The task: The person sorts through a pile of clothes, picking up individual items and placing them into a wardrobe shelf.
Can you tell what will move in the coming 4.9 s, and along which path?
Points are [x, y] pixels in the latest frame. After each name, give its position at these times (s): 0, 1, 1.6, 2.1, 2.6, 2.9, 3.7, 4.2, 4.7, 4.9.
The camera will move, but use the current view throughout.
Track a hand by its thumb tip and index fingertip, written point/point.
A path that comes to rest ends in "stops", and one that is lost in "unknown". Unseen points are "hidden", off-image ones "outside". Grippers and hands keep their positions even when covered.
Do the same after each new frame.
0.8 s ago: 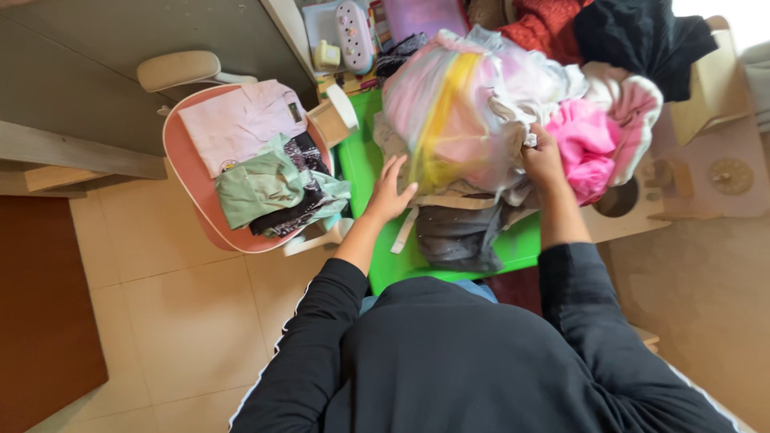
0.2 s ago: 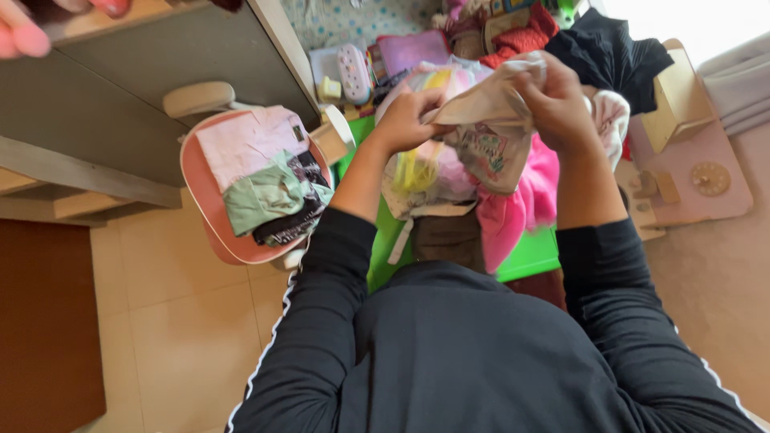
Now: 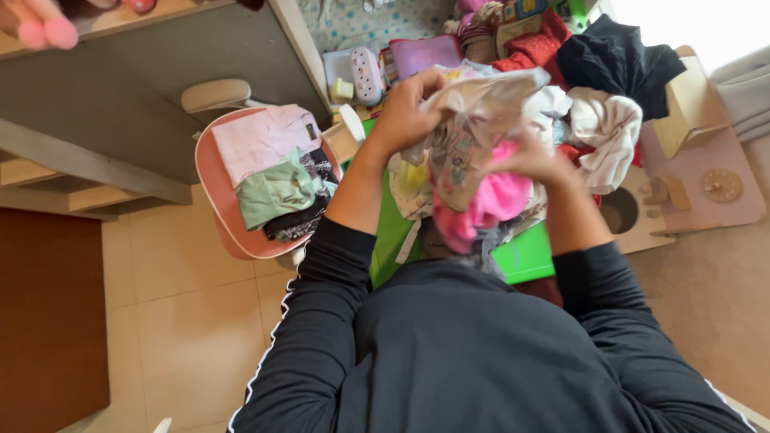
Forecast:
bright pink dress with white printed top: [479, 162] [439, 226] [517, 211] [429, 154] [440, 204] [411, 191] [422, 221] [440, 220] [465, 249] [478, 263]
pastel rainbow tulle dress: [415, 162] [415, 162] [415, 162] [415, 162] [462, 74] [484, 58] [507, 207] [570, 258] [549, 320] [589, 356]
left hand: [456, 112]/[446, 97] [453, 210]/[453, 182] [509, 202]/[510, 193] [403, 151]/[403, 149] [408, 194]/[403, 194] [381, 182]/[377, 183] [429, 200]/[439, 205] [433, 199]/[444, 207] [491, 206]/[510, 207] [529, 262]/[546, 259]
right hand: [480, 159]/[486, 116] [464, 242]/[470, 178] [560, 187]/[570, 152] [507, 103]/[510, 95] [446, 102]/[477, 93] [488, 117]/[487, 105] [485, 218]/[498, 172] [577, 246]/[594, 236] [607, 285]/[628, 270] [599, 297]/[619, 283]

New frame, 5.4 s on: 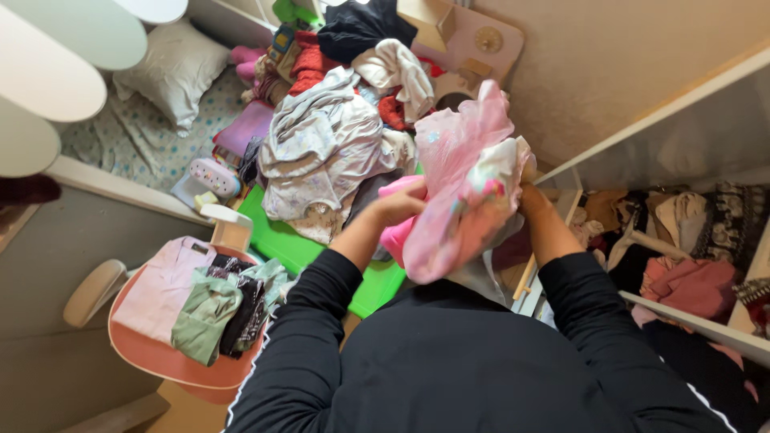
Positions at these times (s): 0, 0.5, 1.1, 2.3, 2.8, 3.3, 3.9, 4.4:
bright pink dress with white printed top: [399, 216] [503, 246] [518, 234] hidden hidden hidden hidden hidden
pastel rainbow tulle dress: [469, 186] [502, 161] [476, 150] hidden hidden hidden hidden hidden
left hand: [436, 209]/[454, 185] [491, 180]/[487, 165] [452, 166]/[457, 161] outside unknown
right hand: [484, 167]/[494, 152] [544, 159]/[566, 126] [544, 139]/[534, 119] unknown

